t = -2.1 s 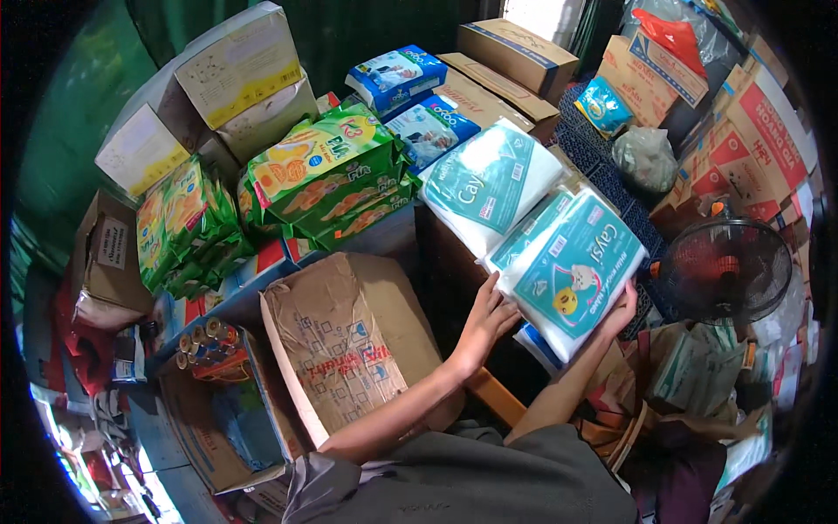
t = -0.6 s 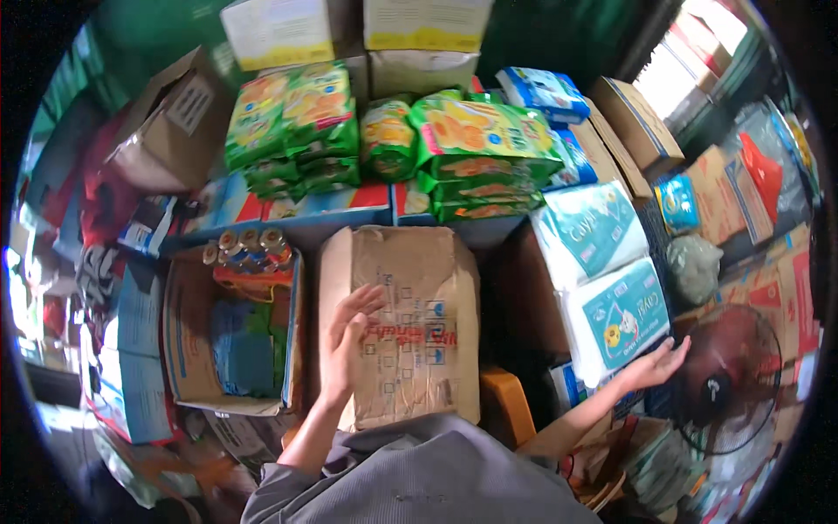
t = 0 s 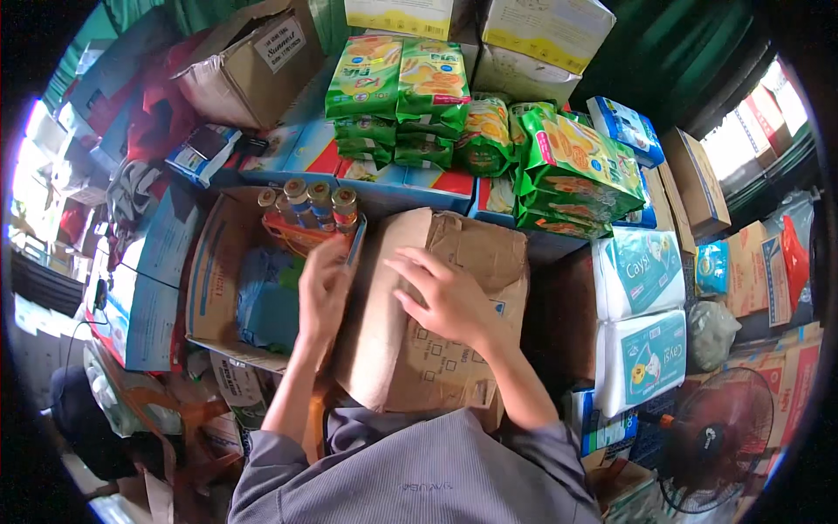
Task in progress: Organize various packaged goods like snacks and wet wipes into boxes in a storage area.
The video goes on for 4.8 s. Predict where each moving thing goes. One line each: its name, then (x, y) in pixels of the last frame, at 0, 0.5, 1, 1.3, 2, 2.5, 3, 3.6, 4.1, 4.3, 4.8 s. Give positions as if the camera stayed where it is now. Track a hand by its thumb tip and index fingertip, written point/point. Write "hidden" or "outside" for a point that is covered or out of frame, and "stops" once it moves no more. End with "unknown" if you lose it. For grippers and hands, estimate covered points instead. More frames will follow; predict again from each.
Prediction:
white and teal Caysi wipes pack: (644, 360) (644, 360) (644, 360) (644, 360) (641, 358) (640, 371) (657, 378) (665, 281) (665, 273) (670, 273) (658, 275)
left hand: (348, 269)/(341, 237) (301, 210)/(310, 178) (308, 204)/(317, 175) (391, 236)/(395, 210) (608, 353)/(583, 342) (622, 390)/(605, 378) (626, 410)/(616, 365) (643, 290)/(626, 271) (646, 275)/(610, 247) (638, 267)/(605, 247) (622, 261)/(594, 242)
right hand: (403, 296)/(397, 260) (334, 208)/(340, 200) (326, 223)/(331, 200) (410, 340)/(393, 289) (667, 384)/(661, 386) (666, 389)/(660, 387) (673, 409)/(665, 390) (698, 311)/(689, 299) (700, 303)/(691, 291) (708, 328)/(692, 321) (686, 309)/(683, 301)

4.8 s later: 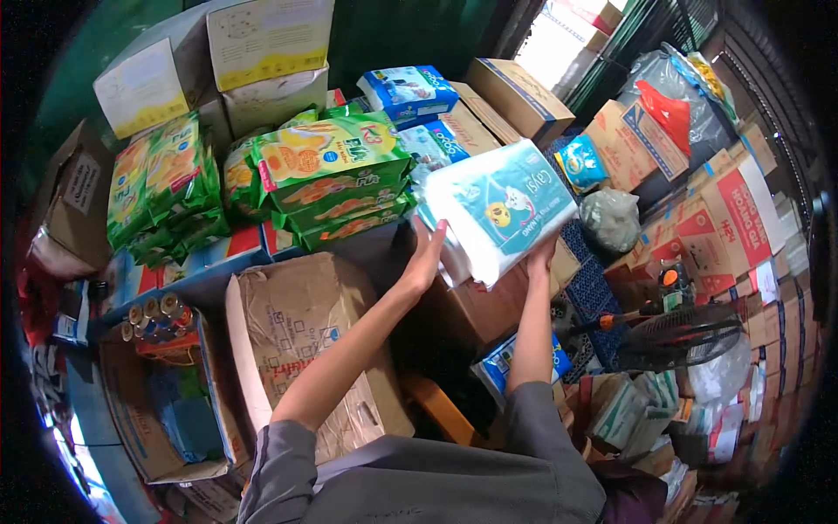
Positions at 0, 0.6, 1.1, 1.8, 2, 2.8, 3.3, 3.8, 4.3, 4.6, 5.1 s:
three small gold-lidded jars: (155, 314) (155, 314) (155, 314) (155, 314) (155, 314) (151, 311) (150, 316) (222, 322) (463, 316) (500, 312) (497, 303)
left hand: (440, 222)/(413, 215) (468, 235)/(438, 223) (460, 222)/(432, 219) (207, 325)/(209, 310) (151, 332)/(139, 311) (153, 327)/(145, 312) (139, 322)/(140, 310) (215, 342)/(215, 310) (448, 308)/(455, 296) (476, 307)/(490, 294) (466, 311)/(490, 288)
right hand: (557, 221)/(551, 214) (572, 227)/(569, 220) (552, 221)/(570, 225) (257, 353)/(235, 335) (206, 360)/(186, 327) (173, 305)/(158, 287) (165, 311)/(164, 305) (262, 329)/(260, 319) (467, 324)/(476, 302) (502, 319)/(512, 298) (496, 308)/(509, 293)

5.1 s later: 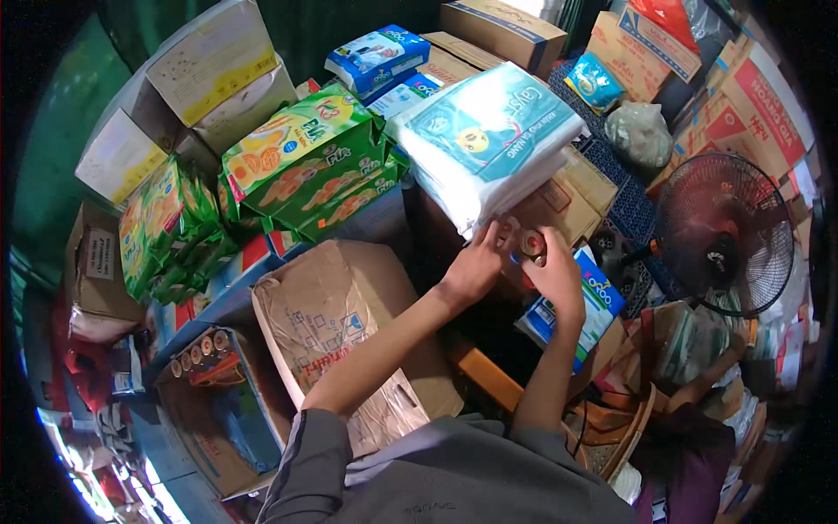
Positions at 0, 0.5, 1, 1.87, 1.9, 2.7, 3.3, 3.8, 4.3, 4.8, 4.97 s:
left hand: (496, 263)/(516, 233) (517, 277)/(487, 228) (529, 271)/(488, 226) (527, 267)/(517, 239) (526, 266)/(513, 235) (507, 266)/(495, 222) (497, 263)/(486, 221) (503, 268)/(491, 223) (509, 285)/(495, 239) (504, 274)/(490, 227) (503, 273)/(491, 228)
right hand: (527, 254)/(538, 234) (523, 241)/(525, 211) (522, 249)/(520, 211) (553, 221)/(529, 219) (553, 221)/(529, 220) (565, 219)/(532, 222) (566, 218)/(533, 220) (567, 218)/(532, 223) (575, 217)/(542, 222) (569, 214)/(537, 216) (569, 215)/(537, 218)

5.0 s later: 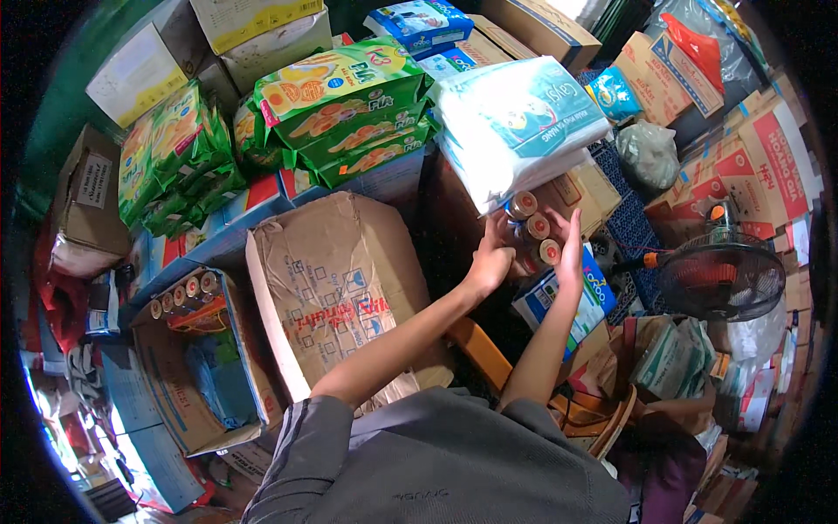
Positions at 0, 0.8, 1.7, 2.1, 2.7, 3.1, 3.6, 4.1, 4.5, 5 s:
pair of small jars with blue and red labels: (202, 287) (202, 287) (202, 287) (202, 287) (202, 287) (201, 289) (200, 286) (175, 300) (278, 289) (444, 265)
left hand: (508, 253)/(503, 207) (518, 280)/(517, 243) (527, 285)/(522, 252) (518, 291)/(518, 257) (212, 303)/(208, 289) (204, 294)/(189, 282) (203, 289)/(187, 280) (185, 308)/(170, 283) (256, 315)/(263, 252) (397, 258)/(412, 225)
right hand: (580, 210)/(546, 207) (582, 217)/(567, 224) (581, 224)/(559, 252) (599, 224)/(582, 239) (312, 290)/(312, 282) (220, 290)/(215, 280) (210, 282)/(210, 277) (196, 314)/(190, 282) (268, 307)/(279, 266) (433, 266)/(446, 228)

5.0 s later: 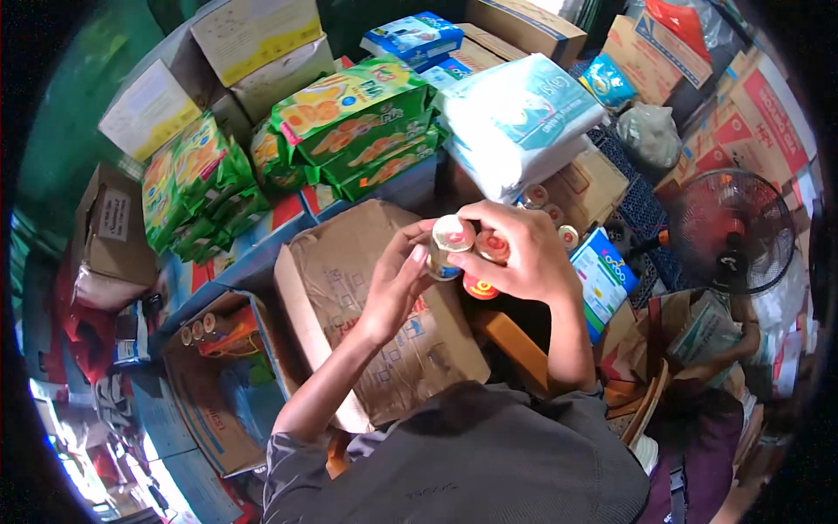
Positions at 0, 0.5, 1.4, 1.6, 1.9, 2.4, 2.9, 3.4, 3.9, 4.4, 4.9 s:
pair of small jars with blue and red labels: (469, 255) (572, 202) (550, 195) stops
small jar with blue label: (211, 325) (211, 325) (211, 325) (211, 325) (211, 325) (211, 325) (211, 325) (211, 325) (211, 325) (227, 324) (228, 341)
left hand: (425, 253)/(434, 225) (536, 235)/(536, 223) (531, 232)/(528, 207) (532, 230)/(524, 195) (533, 230)/(526, 193) (535, 235)/(528, 194) (512, 260)/(519, 236) (226, 328)/(222, 312) (226, 334)/(201, 322) (231, 330)/(212, 322) (213, 323)/(216, 288)
right hand: (458, 257)/(466, 221) (571, 193)/(580, 173) (546, 196)/(560, 174) (545, 200)/(561, 174) (544, 200)/(563, 177) (542, 206)/(558, 164) (576, 220)/(591, 165) (375, 338)/(346, 320) (250, 368)/(244, 361) (254, 350)/(248, 343) (221, 317)/(208, 296)

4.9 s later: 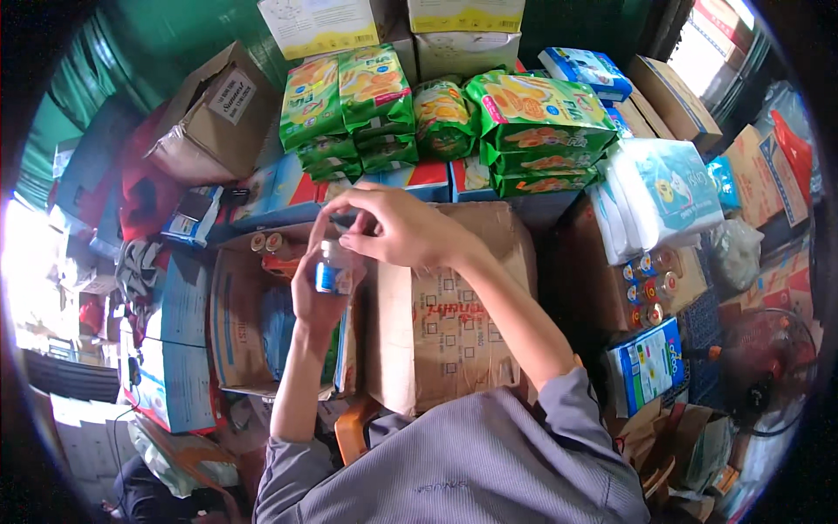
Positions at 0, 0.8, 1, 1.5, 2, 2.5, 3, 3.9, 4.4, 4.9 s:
small jar with blue label: (333, 270) (683, 330) (688, 324) (668, 311) stops
small jar with red label: (276, 245) (276, 245) (276, 245) (276, 245) (276, 245) (276, 245) (276, 245) (270, 247) (264, 245) (309, 256)
small jar with red label: (259, 245) (259, 245) (259, 245) (259, 245) (259, 245) (259, 245) (259, 245) (251, 252) (248, 252) (282, 260)
left hand: (314, 244)/(329, 212) (580, 350)/(590, 343) (605, 356)/(610, 345) (625, 389)/(634, 367) (620, 386)/(623, 358) (604, 392)/(619, 362) (275, 258)/(263, 239) (265, 251)/(259, 234) (262, 255)/(255, 237) (299, 263)/(287, 222)
right hand: (343, 243)/(334, 216) (677, 328)/(690, 321) (683, 323)/(694, 322) (665, 311)/(679, 311) (658, 315)/(675, 306) (716, 298)/(721, 297) (427, 337)/(445, 322) (269, 265)/(263, 252) (262, 257)/(264, 239) (297, 255)/(302, 239)

